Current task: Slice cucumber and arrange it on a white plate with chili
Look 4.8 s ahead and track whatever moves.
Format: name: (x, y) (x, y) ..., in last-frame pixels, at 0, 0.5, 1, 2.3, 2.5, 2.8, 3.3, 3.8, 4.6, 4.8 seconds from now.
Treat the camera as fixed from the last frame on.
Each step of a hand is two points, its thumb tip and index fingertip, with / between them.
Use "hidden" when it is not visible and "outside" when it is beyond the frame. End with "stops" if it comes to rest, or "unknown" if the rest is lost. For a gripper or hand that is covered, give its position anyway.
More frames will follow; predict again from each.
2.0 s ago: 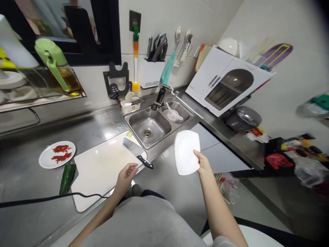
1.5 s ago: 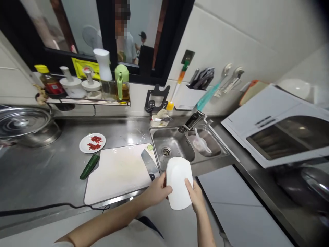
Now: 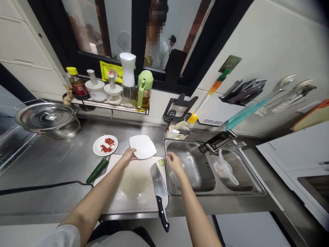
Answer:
black-handled kitchen knife: (160, 192) (160, 192) (160, 192) (160, 192) (160, 192) (156, 193) (156, 191) (157, 185) (139, 182) (135, 182)
dark green cucumber: (98, 171) (98, 171) (98, 171) (98, 171) (98, 171) (100, 166) (103, 163) (111, 182) (119, 182) (119, 182)
left hand: (137, 150)/(137, 147) (138, 146)/(137, 143) (134, 146)/(133, 144) (118, 180)/(119, 174) (110, 175)/(110, 169) (100, 172)/(97, 163) (104, 166)/(100, 159) (110, 179)/(113, 171) (120, 187)/(123, 179) (120, 186)/(123, 178)
right hand: (168, 158)/(166, 155) (155, 148)/(155, 148) (154, 150)/(154, 151) (162, 181)/(161, 180) (163, 187)/(163, 186) (162, 192)/(163, 192) (154, 200)/(158, 196) (158, 199)/(159, 191) (144, 190)/(145, 187) (141, 191)/(142, 190)

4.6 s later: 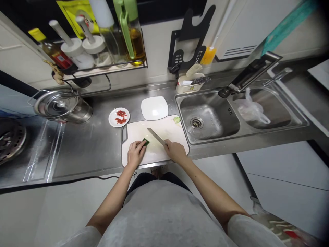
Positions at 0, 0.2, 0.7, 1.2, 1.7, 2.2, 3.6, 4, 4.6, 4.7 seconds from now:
black-handled kitchen knife: (159, 139) (156, 140) (153, 144) (152, 143) (151, 142) (149, 142) (148, 141) (148, 141) (161, 143) (161, 142)
left hand: (144, 147)/(145, 141) (144, 146)/(145, 140) (144, 147)/(146, 141) (144, 147)/(145, 141) (144, 147)/(145, 142) (144, 147)/(145, 141) (144, 147)/(146, 141) (144, 147)/(145, 141) (153, 144)/(153, 136) (154, 145)/(155, 139)
right hand: (166, 145)/(166, 143) (163, 146)/(164, 146) (161, 151)/(160, 150) (162, 154)/(160, 151) (162, 153)/(160, 151) (160, 150)/(158, 149) (157, 148)/(156, 148) (157, 147)/(155, 148) (164, 147)/(164, 141) (165, 147)/(164, 141)

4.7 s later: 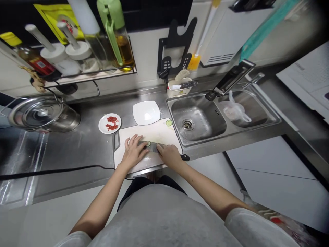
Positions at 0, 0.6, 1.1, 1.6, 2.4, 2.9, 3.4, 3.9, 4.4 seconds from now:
black-handled kitchen knife: (155, 147) (153, 143) (161, 141) (154, 142) (147, 149) (145, 150) (143, 148) stops
dark green cucumber: (140, 148) (137, 151) (135, 154) (135, 152) stops
thin cucumber slice: (148, 143) (145, 143) (133, 134) stops
left hand: (147, 150)/(148, 143) (142, 144)/(142, 144) (131, 133)/(132, 131) (131, 141)/(132, 139) (137, 150)/(139, 147) stops
right hand: (159, 151)/(158, 145) (161, 149)/(161, 143) (167, 146)/(168, 144) (161, 148)/(161, 147) (153, 156)/(154, 155) (156, 158)/(154, 156) (154, 155)/(151, 155) stops

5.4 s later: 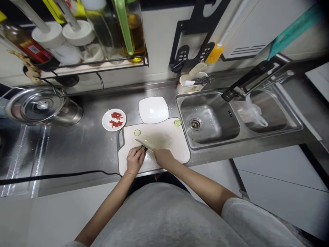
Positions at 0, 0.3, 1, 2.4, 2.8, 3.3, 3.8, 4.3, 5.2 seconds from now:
black-handled kitchen knife: (147, 146) (148, 148) (158, 153) (169, 147) (157, 148) (152, 151) (153, 153) (150, 151) (149, 150)
thin cucumber slice: hidden hidden (151, 149) (141, 133) stops
left hand: (143, 152)/(145, 148) (143, 152)/(145, 148) (150, 157)/(149, 149) (138, 132)/(139, 131) (139, 151)/(141, 148) (142, 152)/(144, 148) stops
right hand: (157, 155)/(154, 153) (157, 155)/(155, 154) (166, 156)/(163, 151) (177, 153)/(176, 151) (166, 156)/(166, 154) (161, 159)/(161, 158) (161, 161)/(160, 160) (161, 163)/(159, 160) (159, 158)/(157, 158)

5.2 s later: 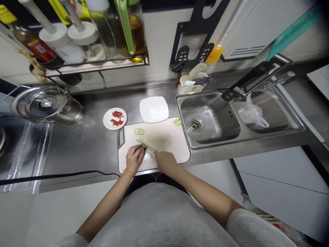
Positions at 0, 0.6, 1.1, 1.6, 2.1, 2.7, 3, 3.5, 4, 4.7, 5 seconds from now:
black-handled kitchen knife: (149, 148) (149, 147) (149, 147) (148, 146) (152, 146) (162, 148) (164, 147) (172, 144) (171, 144) (152, 150) (151, 150)
dark green cucumber: (141, 149) (142, 148) (141, 149) (141, 150) (139, 160) (137, 176) (115, 197) (115, 197) (115, 197) (131, 170) (134, 164)
thin cucumber slice: hidden hidden hidden hidden hidden (154, 144) (154, 147) (145, 134) stops
left hand: (143, 150)/(145, 148) (143, 150)/(145, 147) (143, 150)/(145, 147) (143, 150)/(145, 146) (143, 150)/(143, 147) (154, 151)/(153, 144) (153, 149)/(154, 148) (142, 133)/(143, 133) (140, 130)/(141, 131) (142, 150)/(144, 146) (142, 150)/(144, 146)
right hand: (159, 157)/(156, 156) (160, 157)/(157, 156) (160, 156)/(157, 155) (157, 154)/(156, 154) (160, 153)/(160, 151) (169, 155)/(168, 145) (173, 154)/(172, 146) (181, 151)/(181, 147) (180, 151)/(180, 148) (161, 157)/(161, 156) (159, 158)/(160, 158)

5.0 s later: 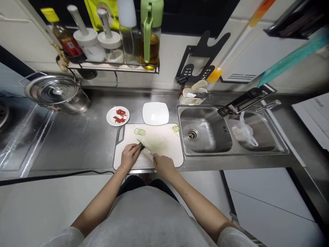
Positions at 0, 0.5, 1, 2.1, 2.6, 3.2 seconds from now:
black-handled kitchen knife: (148, 150) (147, 151) (147, 149) (146, 147) (146, 148) (157, 150)
dark green cucumber: (139, 148) (143, 143) (146, 141) (142, 138) (134, 145) hidden
left hand: (139, 148)/(141, 145) (139, 149)/(141, 146) (139, 149)/(141, 147) (140, 149)/(142, 145) (140, 148)/(143, 145) (151, 149)/(153, 144)
right hand: (155, 158)/(155, 158) (156, 160)/(154, 160) (155, 160)/(153, 158) (155, 156)/(151, 155) (153, 154)/(152, 155) (163, 155)/(161, 150)

